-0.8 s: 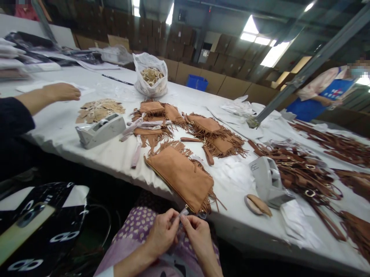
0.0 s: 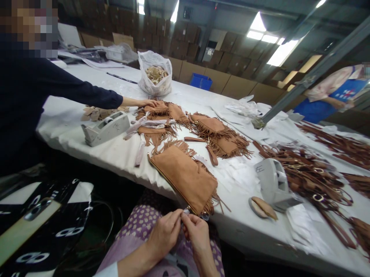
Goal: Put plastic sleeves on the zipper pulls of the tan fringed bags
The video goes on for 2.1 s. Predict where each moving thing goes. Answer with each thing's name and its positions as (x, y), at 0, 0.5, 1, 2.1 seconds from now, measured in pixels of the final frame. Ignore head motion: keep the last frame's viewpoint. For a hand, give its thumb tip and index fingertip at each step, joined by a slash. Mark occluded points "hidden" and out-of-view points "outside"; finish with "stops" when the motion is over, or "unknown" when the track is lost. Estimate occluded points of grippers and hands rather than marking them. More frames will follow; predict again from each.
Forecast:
small clear plastic sleeve: (186, 213) (185, 217) (183, 216) (182, 221)
left hand: (178, 219)/(185, 212) (184, 214)/(181, 221) (180, 213)/(181, 218) (184, 230)/(185, 219)
right hand: (182, 211)/(184, 223) (182, 215)/(182, 223) (188, 222)/(189, 217) (191, 215)/(185, 207)

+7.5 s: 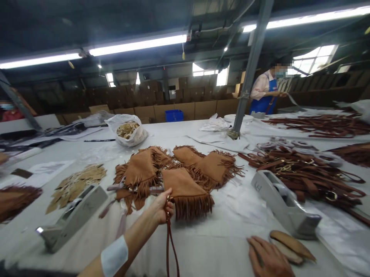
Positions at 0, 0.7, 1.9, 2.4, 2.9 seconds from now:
tan fringed bag: (185, 189) (175, 208) hidden hidden (177, 207)
left hand: (172, 188)/(168, 197) (177, 274)/(178, 270) unknown
right hand: (252, 248)/(248, 238) (252, 247)/(247, 241) (265, 258)/(259, 243) (255, 249)/(253, 247) (244, 244)/(236, 241)

